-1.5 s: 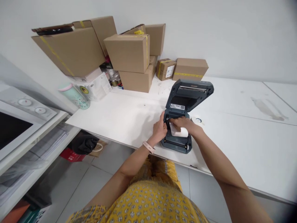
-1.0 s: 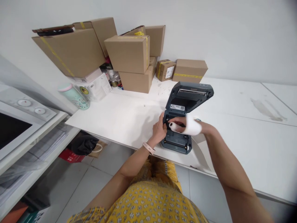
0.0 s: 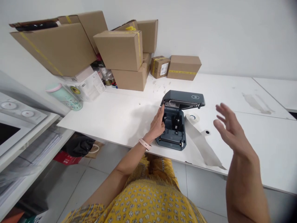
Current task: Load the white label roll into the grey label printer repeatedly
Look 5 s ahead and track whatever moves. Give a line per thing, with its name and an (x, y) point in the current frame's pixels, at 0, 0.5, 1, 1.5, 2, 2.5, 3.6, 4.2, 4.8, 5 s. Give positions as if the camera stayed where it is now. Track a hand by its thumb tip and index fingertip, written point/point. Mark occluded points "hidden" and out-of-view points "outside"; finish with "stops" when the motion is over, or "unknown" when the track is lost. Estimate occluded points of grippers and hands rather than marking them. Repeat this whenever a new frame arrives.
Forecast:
grey label printer: (174, 121) (173, 116) (172, 114) stops
large white label roll: (193, 120) (193, 120) (193, 120) (193, 120) (192, 119) (194, 113) (168, 123) stops
left hand: (164, 123)/(164, 105) (163, 124)/(163, 105) (163, 123)/(162, 106) (163, 123)/(162, 106) (161, 125)/(161, 106) (161, 123)/(159, 106) (161, 121)/(156, 107) (160, 121)/(157, 108) (165, 138)/(156, 124) (166, 140)/(157, 124)
right hand: (212, 122)/(217, 105) (203, 87)/(187, 82) (198, 61)/(185, 70) (199, 66)/(189, 66) (192, 125)/(188, 114) (191, 120)/(187, 111) (165, 138)/(161, 129) (162, 145)/(160, 131) (175, 148)/(168, 139) (219, 98)/(210, 89)

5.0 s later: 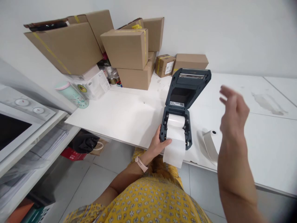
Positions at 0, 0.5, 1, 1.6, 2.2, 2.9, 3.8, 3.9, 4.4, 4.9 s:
grey label printer: (179, 111) (178, 117) (178, 124) (178, 124) (178, 125) (178, 124) (181, 121) (181, 119) (178, 112) (179, 111)
left hand: (172, 139)/(162, 123) (171, 141)/(156, 124) (170, 131)/(158, 120) (170, 135)/(161, 123) (177, 159)/(176, 160) (159, 140)/(158, 139) (163, 131)/(161, 117) (162, 123)/(158, 110) (167, 127)/(162, 118) (166, 122)/(164, 116)
right hand: (230, 96)/(220, 87) (210, 105)/(196, 99) (187, 148)/(183, 136) (191, 148)/(183, 139) (194, 147)/(185, 138) (181, 133)/(178, 134) (203, 139)/(200, 121) (209, 125)/(203, 106) (209, 63)/(205, 63) (173, 121)/(170, 112)

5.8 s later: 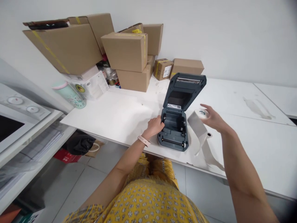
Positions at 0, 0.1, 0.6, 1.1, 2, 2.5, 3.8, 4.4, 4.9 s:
grey label printer: (176, 115) (176, 115) (176, 115) (176, 114) (176, 113) (176, 113) (176, 122) (175, 126) (175, 127)
small white label roll: (208, 136) (208, 136) (207, 137) (172, 124) stops
left hand: (161, 123)/(161, 120) (161, 123)/(161, 120) (161, 123)/(161, 119) (161, 123)/(161, 119) (162, 123)/(162, 119) (164, 123)/(162, 119) (172, 144)/(154, 127) (167, 137)/(153, 126) (164, 140)/(157, 132)
right hand: (196, 118)/(200, 105) (192, 121)/(195, 108) (206, 139)/(203, 133) (171, 126)/(168, 120) (173, 137)/(166, 134) (174, 139)/(166, 137) (207, 116)/(199, 107) (188, 149)/(183, 138) (190, 146)/(181, 137)

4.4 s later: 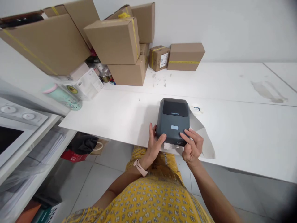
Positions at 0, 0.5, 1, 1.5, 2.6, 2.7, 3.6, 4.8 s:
grey label printer: (174, 121) (173, 122) (173, 122) (174, 121) (174, 121) (174, 121) (175, 110) (174, 109)
small white label roll: (170, 120) (170, 120) (170, 120) (170, 120) (170, 120) (170, 120) (170, 120) (193, 116)
left hand: (165, 134)/(151, 123) (162, 137)/(155, 129) (179, 148)/(179, 151) (178, 148)/(175, 152) (177, 148)/(171, 156) (172, 147)/(168, 156) (162, 120)/(160, 112) (159, 119)/(159, 106)
right hand: (188, 145)/(182, 134) (190, 142)/(180, 133) (187, 139)/(175, 129) (181, 136)/(174, 129) (179, 133)/(174, 129) (178, 133)/(174, 130) (203, 64)/(210, 49) (190, 123)/(188, 115)

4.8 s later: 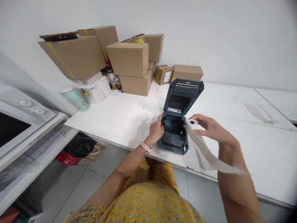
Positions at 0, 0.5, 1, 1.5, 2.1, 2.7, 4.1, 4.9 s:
grey label printer: (175, 119) (175, 119) (176, 119) (176, 118) (175, 118) (175, 118) (175, 117) (175, 129)
large white label roll: (195, 123) (195, 123) (195, 123) (184, 124) (171, 125) stops
small white label roll: (193, 125) (210, 139) stops
left hand: (161, 126)/(162, 114) (161, 126)/(163, 115) (161, 126)/(163, 115) (161, 126)/(163, 115) (161, 126)/(162, 114) (162, 126)/(161, 115) (170, 141)/(161, 128) (166, 136)/(157, 126)
right hand: (190, 131)/(189, 124) (207, 141)/(209, 137) (199, 128)/(201, 117) unknown

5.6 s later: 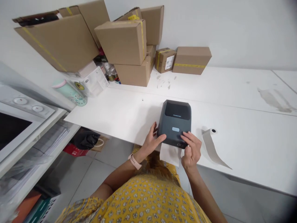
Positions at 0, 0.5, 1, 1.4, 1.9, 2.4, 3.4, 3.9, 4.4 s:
grey label printer: (175, 124) (174, 125) (175, 123) (175, 123) (175, 124) (176, 116) (177, 110) stops
large white label roll: (173, 119) (173, 119) (173, 119) (173, 119) (173, 119) (173, 119) (173, 118) (207, 115) (196, 116)
left hand: (165, 137)/(157, 124) (173, 159)/(172, 160) (170, 156)/(167, 158) (150, 134)/(153, 134) (156, 134)/(157, 124) (158, 115)/(159, 107) (161, 120)/(161, 117) stops
right hand: (189, 147)/(182, 135) (189, 146)/(181, 133) (180, 140)/(175, 131) (176, 134)/(173, 131) (191, 143)/(190, 129) (205, 104)/(210, 83) (170, 122)/(167, 111) (200, 122)/(200, 95) (190, 120)/(193, 108)

